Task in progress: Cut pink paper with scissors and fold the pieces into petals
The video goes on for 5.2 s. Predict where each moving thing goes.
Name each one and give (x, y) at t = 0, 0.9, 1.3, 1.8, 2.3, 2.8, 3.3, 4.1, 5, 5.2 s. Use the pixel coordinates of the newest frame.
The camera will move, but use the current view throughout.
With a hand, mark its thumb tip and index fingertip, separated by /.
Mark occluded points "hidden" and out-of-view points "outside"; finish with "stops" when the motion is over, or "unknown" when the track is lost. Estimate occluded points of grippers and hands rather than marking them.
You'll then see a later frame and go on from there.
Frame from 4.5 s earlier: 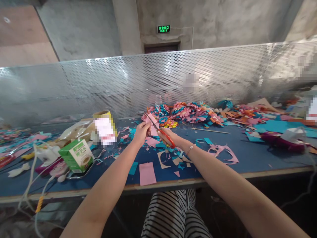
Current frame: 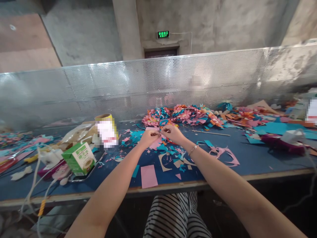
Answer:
left hand: (161, 135)/(162, 137) (161, 137)/(162, 138) (160, 136)/(162, 137) (160, 135)/(161, 136) (159, 132)/(159, 133) (157, 130)/(157, 129) (161, 133)/(161, 132) (160, 135)/(159, 129) (159, 131)/(157, 131) (161, 133)/(159, 131)

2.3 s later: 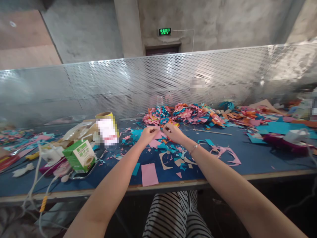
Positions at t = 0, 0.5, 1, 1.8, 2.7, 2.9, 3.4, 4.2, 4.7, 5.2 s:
left hand: (159, 130)/(160, 131) (158, 128)/(158, 128) (162, 132)/(162, 131) (160, 133)/(160, 128) (159, 130)/(158, 129) (162, 132)/(160, 129) (164, 134)/(161, 131) (164, 134)/(161, 132) stops
right hand: (164, 130)/(164, 133) (160, 134)/(163, 137) (159, 135)/(163, 135) (162, 133)/(161, 131) (165, 129)/(160, 130) (165, 128)/(160, 128) (161, 130)/(161, 127) (161, 130)/(161, 127) (161, 128)/(163, 129) (162, 128)/(163, 130)

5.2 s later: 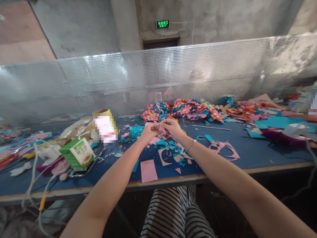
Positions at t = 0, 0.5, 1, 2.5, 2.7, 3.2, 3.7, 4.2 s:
left hand: (164, 132)/(159, 130) (163, 132)/(159, 130) (164, 131)/(161, 131) (159, 125)/(158, 126) stops

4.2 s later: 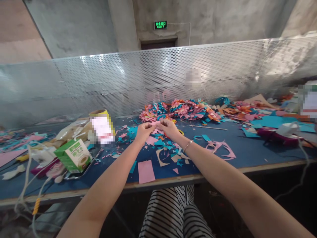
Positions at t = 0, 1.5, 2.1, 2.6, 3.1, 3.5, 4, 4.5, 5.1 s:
scissors with red and yellow handles: hidden hidden hidden hidden hidden (167, 135) (164, 130) (164, 125) (160, 129)
small pink paper piece: (156, 124) (155, 124) (149, 120) (155, 123) (155, 123) (156, 131) (153, 128) (147, 125) (145, 122)
left hand: (157, 125)/(154, 129) (155, 124)/(154, 126) (150, 121)/(148, 123) (155, 124)/(154, 126) (154, 123)/(155, 126) (157, 127)/(157, 127) (155, 128)/(153, 127) (151, 127)/(148, 124) (149, 122)/(147, 121)
right hand: (157, 124)/(160, 127) (155, 127)/(158, 129) (158, 126)/(160, 128) (156, 127)/(160, 129) (158, 127)/(162, 129) (161, 127)/(158, 128) (166, 135)/(172, 133) (166, 131)/(168, 132) (156, 131)/(160, 132)

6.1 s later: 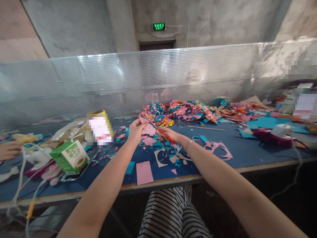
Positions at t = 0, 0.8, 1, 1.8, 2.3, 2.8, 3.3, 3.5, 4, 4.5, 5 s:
scissors with red and yellow handles: (158, 129) (158, 129) (158, 129) (157, 128) (156, 129) (155, 129) (156, 130) (156, 128) (163, 124) (158, 127) (157, 128)
left hand: (149, 123)/(147, 121) (148, 123)/(147, 120) (148, 123)/(146, 120) (146, 121)/(142, 121) (146, 121)/(144, 120) (146, 121)/(142, 121) (146, 121)/(143, 121) (146, 121)/(143, 121) (147, 123)/(144, 122) (145, 120)/(140, 119) (145, 119)/(141, 118)
right hand: (156, 132)/(158, 134) (156, 132)/(160, 135) (156, 133)/(160, 135) (155, 130)/(158, 134) (152, 130)/(155, 136) (151, 131)/(155, 136) (151, 132)/(156, 136) (152, 131)/(157, 134) (159, 129)/(165, 128) (153, 130)/(157, 132) (152, 131)/(156, 134)

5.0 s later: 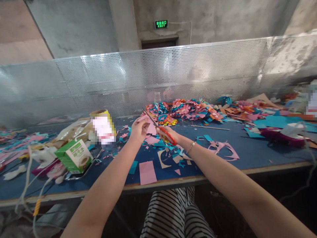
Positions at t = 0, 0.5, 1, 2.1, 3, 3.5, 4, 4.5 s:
scissors with red and yellow handles: (159, 128) (159, 128) (158, 128) hidden hidden hidden hidden (170, 132)
small pink paper piece: (145, 120) (145, 120) (145, 120) (154, 126) (162, 122) (160, 127) (162, 126) (179, 115)
left hand: (147, 119)/(143, 117) (147, 119)/(144, 118) (147, 119)/(143, 119) (160, 130)/(152, 127) (153, 130)/(152, 122) (141, 115)/(151, 116) (138, 115)/(149, 114) (136, 116)/(146, 119)
right hand: (154, 130)/(159, 133) (154, 129)/(159, 135) (153, 131)/(158, 136) (159, 127)/(157, 129) (163, 122)/(164, 125) (161, 127)/(162, 129) (163, 125)/(165, 126) (181, 115)/(178, 117)

